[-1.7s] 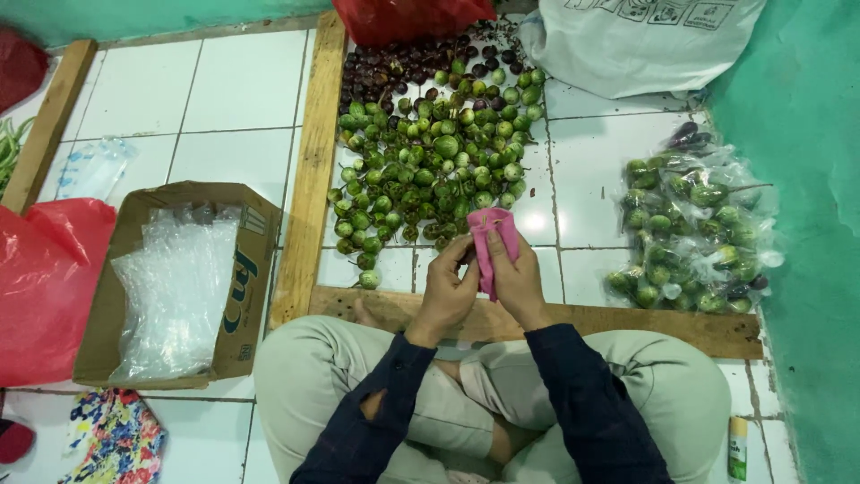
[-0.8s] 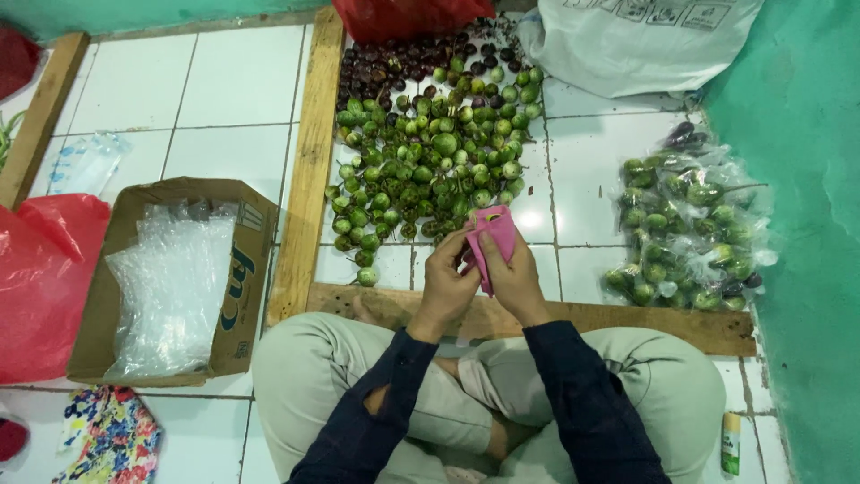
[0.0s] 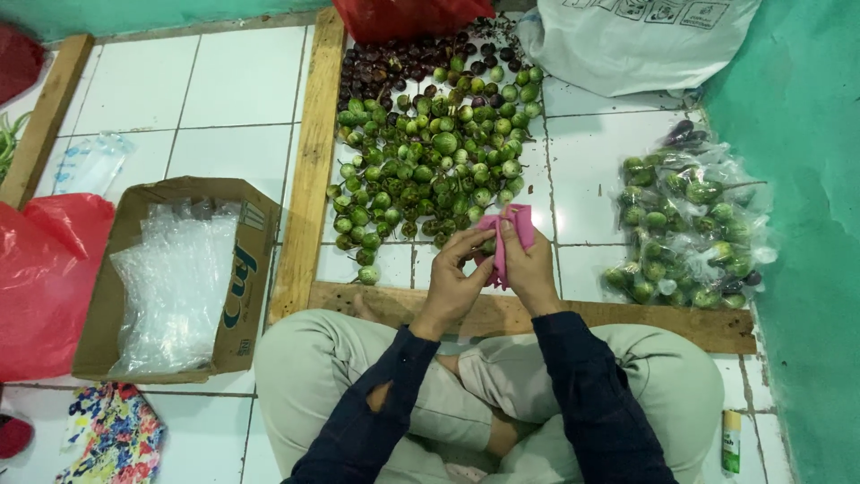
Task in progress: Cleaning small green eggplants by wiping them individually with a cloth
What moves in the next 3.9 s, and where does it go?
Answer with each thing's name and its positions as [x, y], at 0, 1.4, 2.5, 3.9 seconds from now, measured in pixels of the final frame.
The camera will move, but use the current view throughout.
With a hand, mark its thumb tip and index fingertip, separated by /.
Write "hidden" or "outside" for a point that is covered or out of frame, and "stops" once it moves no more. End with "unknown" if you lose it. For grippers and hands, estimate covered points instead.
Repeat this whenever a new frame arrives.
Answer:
pink cloth: [509, 237] [507, 284] [530, 307] [473, 225]
larger green eggplant with long stem: [486, 245] [454, 290] [466, 311] [461, 303]
left hand: [496, 256]/[492, 230] [462, 289]/[453, 289] [457, 322]/[452, 315] [472, 214]/[476, 214]
right hand: [493, 218]/[487, 240] [497, 276]/[499, 281] [512, 294]/[511, 293] [467, 225]/[473, 206]

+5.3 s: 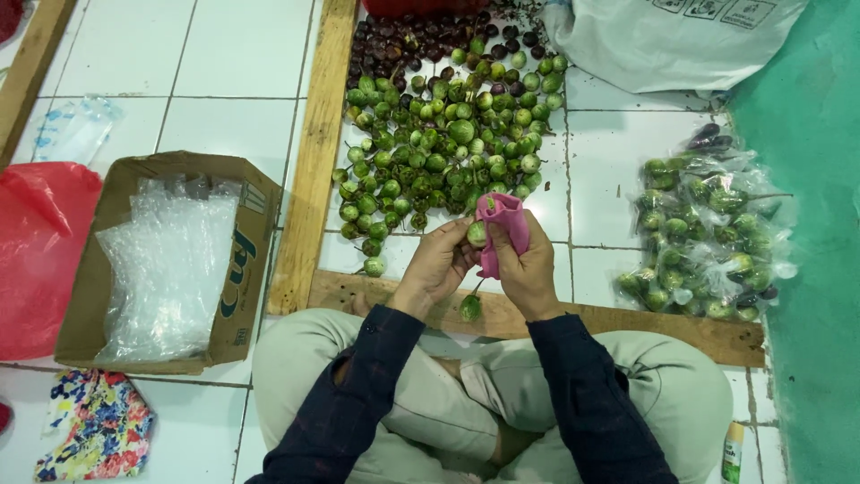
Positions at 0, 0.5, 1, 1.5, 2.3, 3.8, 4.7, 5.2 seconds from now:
left hand: [472, 224]/[477, 222] [469, 215]/[475, 214] [495, 241]/[495, 210] [490, 237]/[469, 205] [494, 235]/[494, 210] [501, 243]/[495, 226] [510, 244]/[515, 229] [481, 225]/[485, 222]
right hand: [495, 213]/[490, 217] [513, 202]/[489, 210] [507, 219]/[487, 237] [539, 206]/[511, 225] [513, 198]/[498, 224] [498, 219]/[505, 221] [525, 209]/[500, 237] [494, 208]/[489, 225]

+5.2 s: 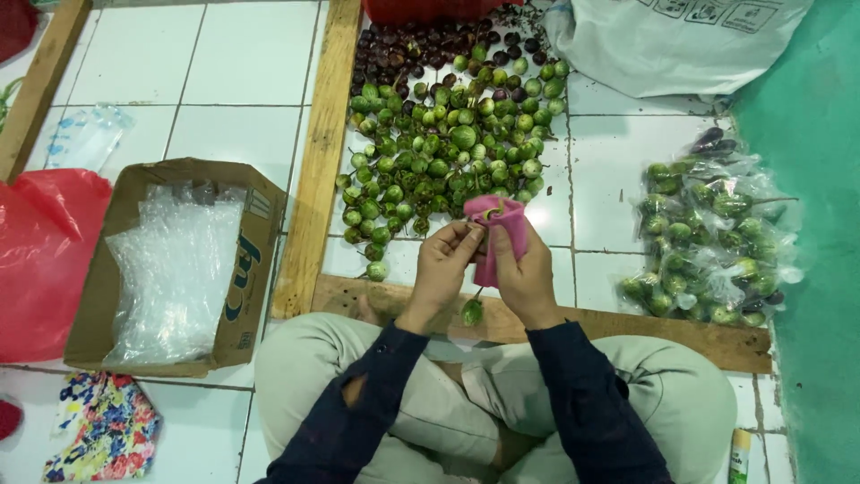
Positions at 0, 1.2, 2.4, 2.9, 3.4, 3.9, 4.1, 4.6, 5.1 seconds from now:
pink cloth: [497, 233] [499, 236] [515, 228] [521, 226] [514, 229] [525, 241] [541, 248] [579, 288] [572, 281]
small green eggplant: hidden hidden [498, 230] [507, 231] [492, 227] [475, 258] [434, 278] [447, 326] [457, 331]
left hand: [481, 230]/[484, 228] [487, 238]/[484, 216] [497, 240]/[496, 210] [502, 242]/[502, 215] [492, 237]/[489, 210] [475, 252]/[469, 247] [444, 287]/[443, 279] [446, 316]/[442, 307] [458, 320]/[446, 312]
right hand: [493, 214]/[488, 231] [493, 223]/[489, 231] [517, 210]/[500, 217] [522, 206]/[505, 221] [518, 211]/[497, 215] [520, 226]/[515, 230] [535, 238]/[535, 237] [574, 277]/[571, 273] [567, 270]/[565, 267]

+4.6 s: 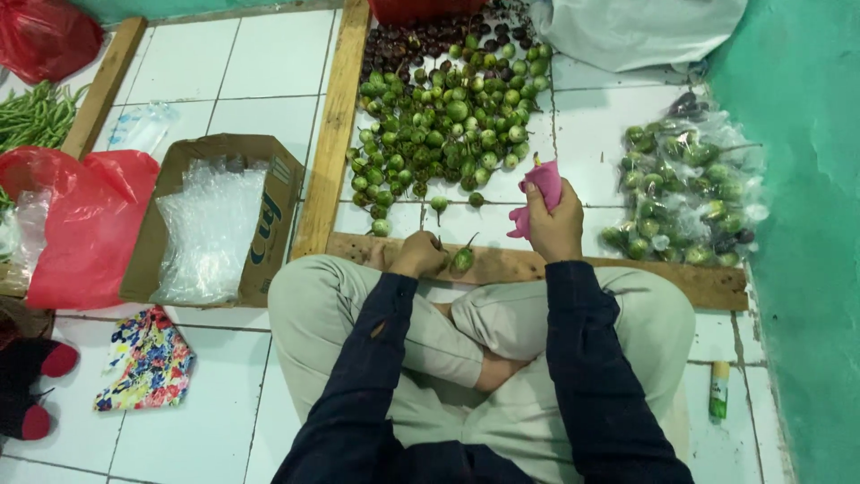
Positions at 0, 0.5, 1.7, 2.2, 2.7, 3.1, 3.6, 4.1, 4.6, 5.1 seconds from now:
pink cloth: [537, 195] [535, 195] [516, 167] [505, 165] [495, 163] [483, 167] [488, 173] [477, 173] [477, 174] [481, 167]
left hand: [441, 259]/[439, 254] [450, 256]/[441, 254] [481, 204]/[481, 197] [494, 179]/[499, 173] [465, 181]/[469, 182] [478, 184]/[480, 184] [475, 181]/[477, 186] [470, 180]/[471, 191] [469, 177]/[471, 184] [476, 182]/[471, 162]
right hand: [532, 183]/[531, 185] [529, 184]/[530, 186] [517, 147]/[509, 158] [494, 154]/[504, 144] [510, 141]/[484, 158] [492, 149]/[484, 173] [494, 159]/[484, 185] [469, 168]/[474, 173] [467, 172]/[473, 159] [469, 151]/[465, 151]

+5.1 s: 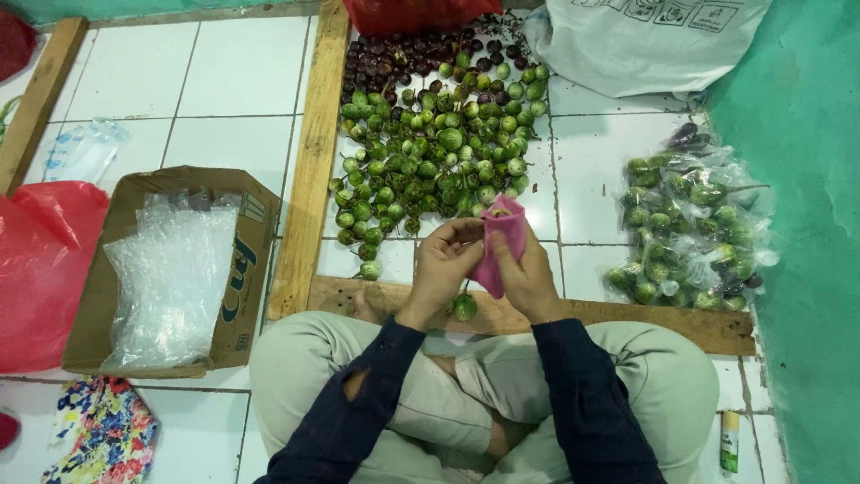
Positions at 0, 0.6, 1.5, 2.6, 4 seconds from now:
pink cloth: [500, 239] [503, 238] [498, 237] [502, 240] [492, 258]
small green eggplant: hidden hidden [478, 244] [485, 252] [428, 263]
left hand: [487, 244]/[481, 220] [496, 250]/[491, 229] [492, 246]/[491, 223] [501, 254]/[499, 233] [436, 267]/[440, 261]
right hand: [488, 224]/[479, 216] [493, 224]/[493, 229] [486, 227]/[486, 217] [485, 227]/[482, 231] [482, 251]/[496, 262]

